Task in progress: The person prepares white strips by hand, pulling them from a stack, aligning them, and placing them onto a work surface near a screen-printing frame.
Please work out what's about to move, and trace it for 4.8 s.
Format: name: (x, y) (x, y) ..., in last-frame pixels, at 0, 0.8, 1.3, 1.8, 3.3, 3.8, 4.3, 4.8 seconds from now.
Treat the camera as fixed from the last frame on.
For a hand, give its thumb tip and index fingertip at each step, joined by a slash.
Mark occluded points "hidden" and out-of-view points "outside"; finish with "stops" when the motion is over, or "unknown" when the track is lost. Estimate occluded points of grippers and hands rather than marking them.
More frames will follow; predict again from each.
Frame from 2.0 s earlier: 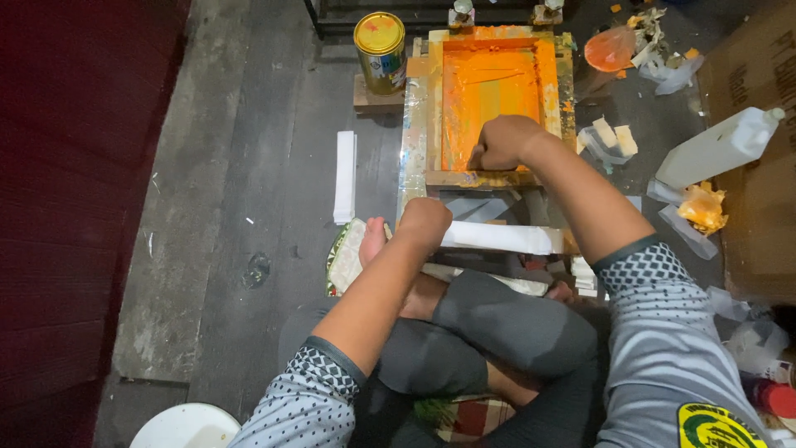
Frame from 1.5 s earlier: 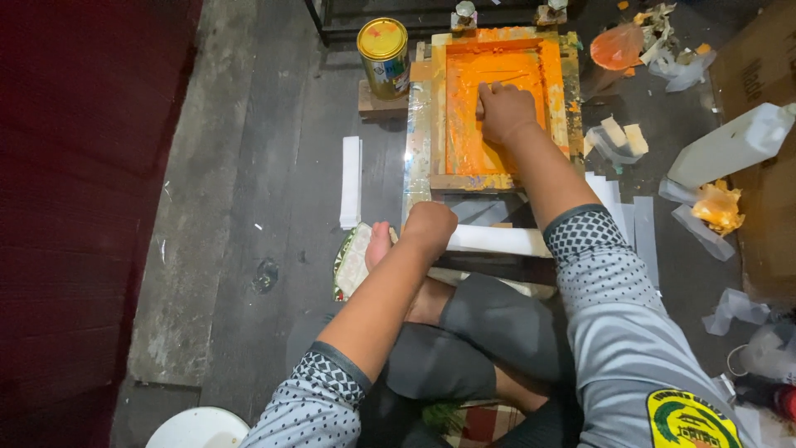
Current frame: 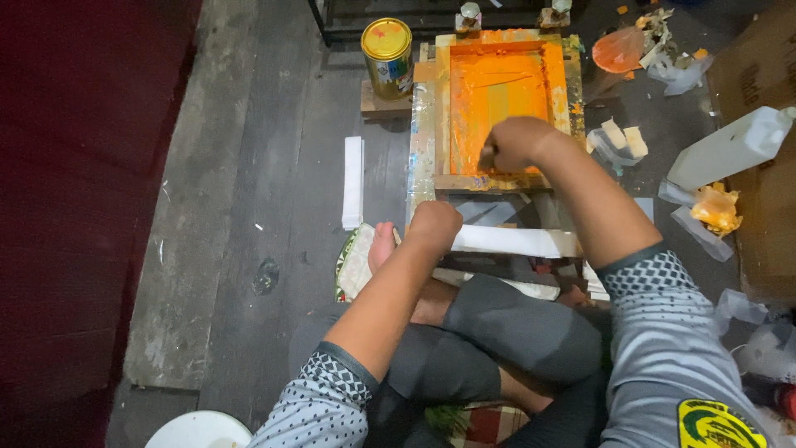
wooden squeegee: (486, 157) (507, 174) (548, 181) (548, 182) (544, 184) (543, 179) (547, 177) (581, 104)
wooden printing screen with orange ink: (501, 112) (501, 112) (501, 112) (501, 112) (501, 112) (501, 112) (506, 118) (519, 74)
left hand: (438, 231)/(441, 232) (437, 231)/(441, 232) (442, 225)/(443, 229) (446, 232)/(446, 233) (441, 255)/(442, 225) (441, 260)/(441, 234) (449, 260)/(443, 225) (478, 219)/(473, 206)
right hand: (505, 161)/(489, 164) (523, 187)/(509, 169) (558, 196)/(548, 164) (554, 203)/(546, 168) (541, 203)/(545, 170) (544, 202)/(542, 160) (542, 191)/(532, 161) (577, 132)/(578, 97)

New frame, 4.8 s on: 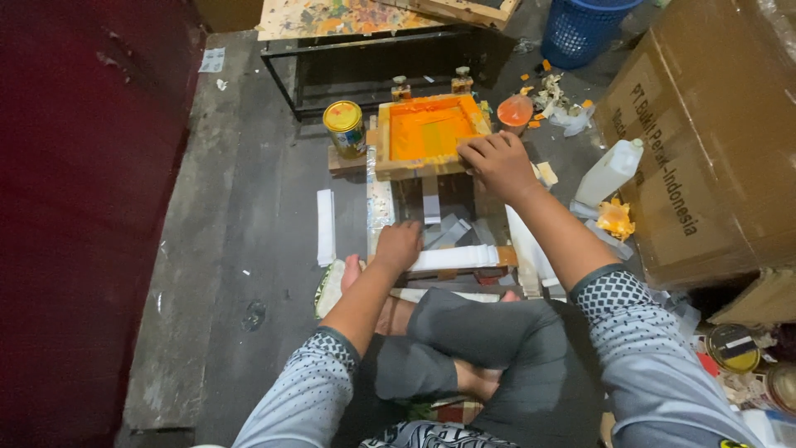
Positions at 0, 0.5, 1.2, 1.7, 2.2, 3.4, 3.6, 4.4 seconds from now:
wooden squeegee: (470, 152) (467, 150) (467, 203) (475, 200) stops
wooden printing screen with orange ink: (432, 134) (429, 133) (432, 164) stops
translucent white strip: (430, 202) (428, 201) (422, 240) (441, 247) (449, 264) (432, 285) (434, 296) (450, 342)
left hand: (420, 242)/(415, 233) (421, 236)/(428, 228) (398, 248)/(395, 237) (403, 259)/(398, 243) (411, 273)/(400, 252) (362, 289)/(363, 276) (366, 297)/(366, 285) (400, 348)/(390, 325)
right hand: (471, 170)/(463, 148) (468, 170)/(455, 145) (459, 223)/(450, 196) (491, 236)/(482, 224) (483, 267)/(486, 260) (454, 296)/(451, 293) (435, 309)/(434, 304) (410, 353)/(425, 329)

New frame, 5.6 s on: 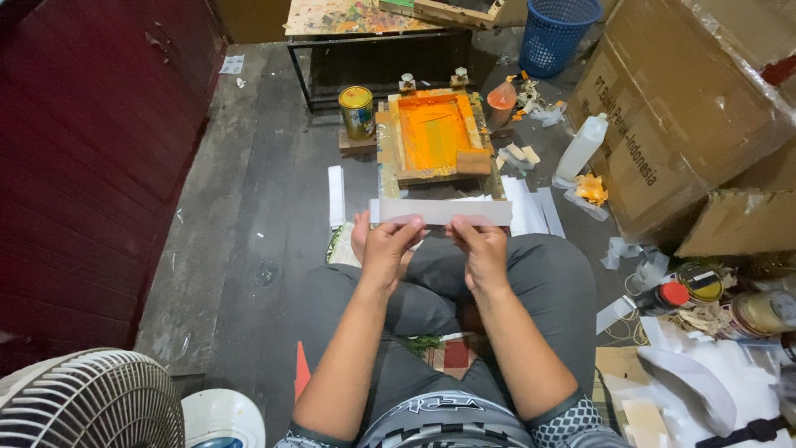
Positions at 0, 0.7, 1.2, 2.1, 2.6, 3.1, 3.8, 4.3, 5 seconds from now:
translucent white strip: (440, 212) (400, 215) (395, 195) (461, 169) (476, 167) (466, 165) (453, 167) (437, 174) (437, 171)
left hand: (421, 221)/(418, 220) (419, 221)/(417, 220) (433, 210)/(428, 204) (457, 190)/(455, 190) (460, 182)/(456, 184) (445, 178)/(441, 180) stops
right hand: (454, 218)/(457, 218) (448, 220)/(454, 215) (438, 197)/(440, 189) (458, 182)/(459, 181) (460, 177)/(465, 176) (472, 172)/(476, 172) (473, 170)/(476, 171) (477, 170)/(479, 171) (469, 172)/(469, 172)

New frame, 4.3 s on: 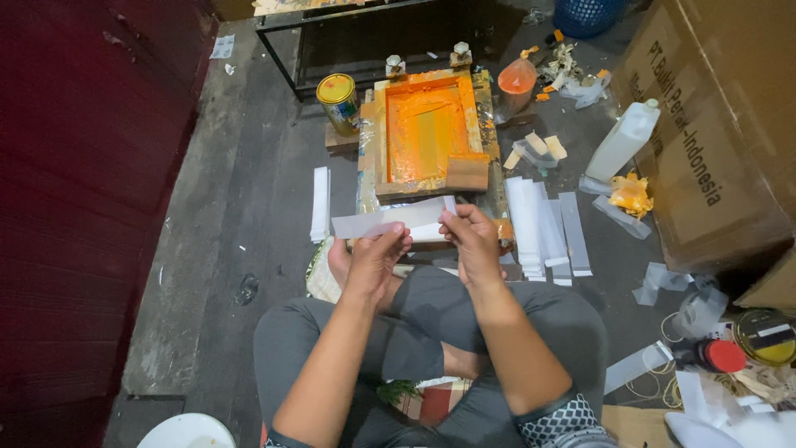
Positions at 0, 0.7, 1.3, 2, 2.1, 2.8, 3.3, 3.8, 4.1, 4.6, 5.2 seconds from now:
translucent white strip: (394, 218) (390, 218) (387, 208) (428, 218) (433, 222) (448, 240) (411, 250) (327, 221) (316, 195) (310, 200) (314, 202)
left hand: (401, 229)/(402, 226) (400, 228)/(406, 228) (399, 226)/(402, 226) (425, 251)/(425, 259) (429, 254)/(429, 262) (431, 269)/(430, 275) (389, 277)/(390, 273) (312, 246)/(307, 239) (316, 237)/(312, 229) (307, 234)/(311, 224) (314, 233)/(315, 222)
right hand: (445, 214)/(449, 212) (430, 220)/(432, 217) (431, 230)/(418, 224) (428, 219)/(429, 220) (437, 215)/(437, 217) (475, 197)/(475, 202) (441, 210)/(445, 205) (340, 193)/(346, 185) (315, 161)/(327, 152) (314, 169)/(309, 159) (303, 189)/(312, 167)

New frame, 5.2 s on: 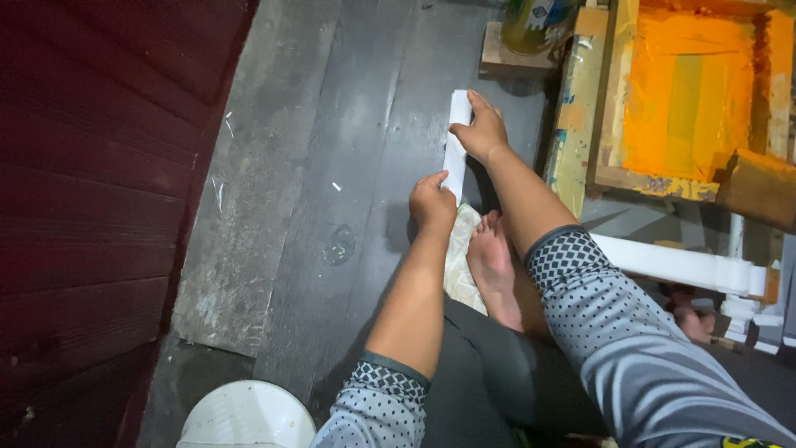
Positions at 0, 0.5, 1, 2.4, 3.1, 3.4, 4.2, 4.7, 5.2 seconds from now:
stack of white strips: (672, 265) (672, 265) (672, 265) (672, 265) (672, 265) (672, 265) (731, 304) (792, 325) outside
left hand: (442, 188)/(445, 172) (446, 187)/(446, 169) (477, 197)/(449, 173) (479, 194)/(445, 159) (611, 274)/(595, 218) (628, 310)/(630, 270) (625, 289)/(622, 254) (635, 291)/(627, 255) (634, 294)/(632, 261)
right hand: (453, 126)/(470, 93) (447, 134)/(469, 91) (444, 124)/(479, 75) (482, 98)/(500, 65) (759, 245)/outside outside (753, 308)/(748, 276) (768, 312)/(764, 280) (793, 301)/(790, 277)

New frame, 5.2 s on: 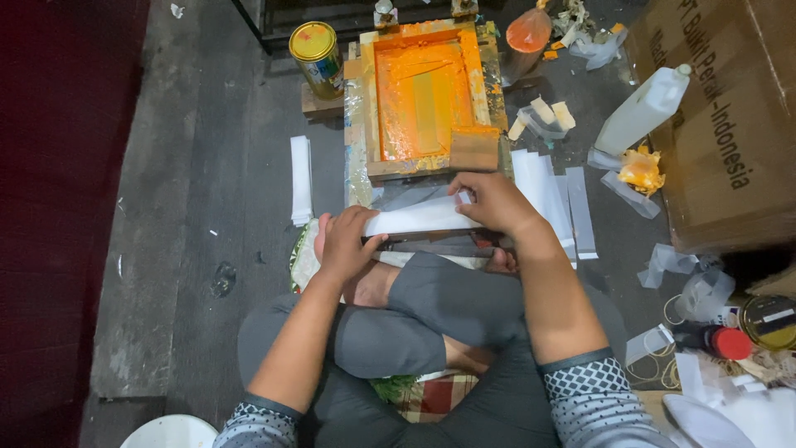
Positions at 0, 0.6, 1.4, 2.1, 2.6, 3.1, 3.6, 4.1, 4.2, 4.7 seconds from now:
translucent white strip: (420, 209) (439, 172) (456, 171) (477, 151) (489, 141) (520, 171) (515, 166) (441, 166) (435, 166) (426, 168)
stack of white strips: (420, 220) (491, 221) stops
left hand: (385, 236)/(377, 214) (383, 222)/(379, 212) (474, 169)/(473, 155) (395, 153)/(403, 135) (401, 158)/(411, 136) (455, 169)/(457, 144) (430, 172)/(432, 147) (356, 173)/(358, 148) (349, 173)/(353, 149) (358, 176)/(354, 172)
right hand: (460, 209)/(451, 194) (490, 179)/(487, 155) (505, 167)/(515, 140) (540, 144)/(560, 124) (554, 145)/(541, 113) (480, 162)/(465, 126) (497, 150)/(479, 120) (508, 146)/(487, 120) (504, 144)/(482, 124) (480, 154)/(488, 149)

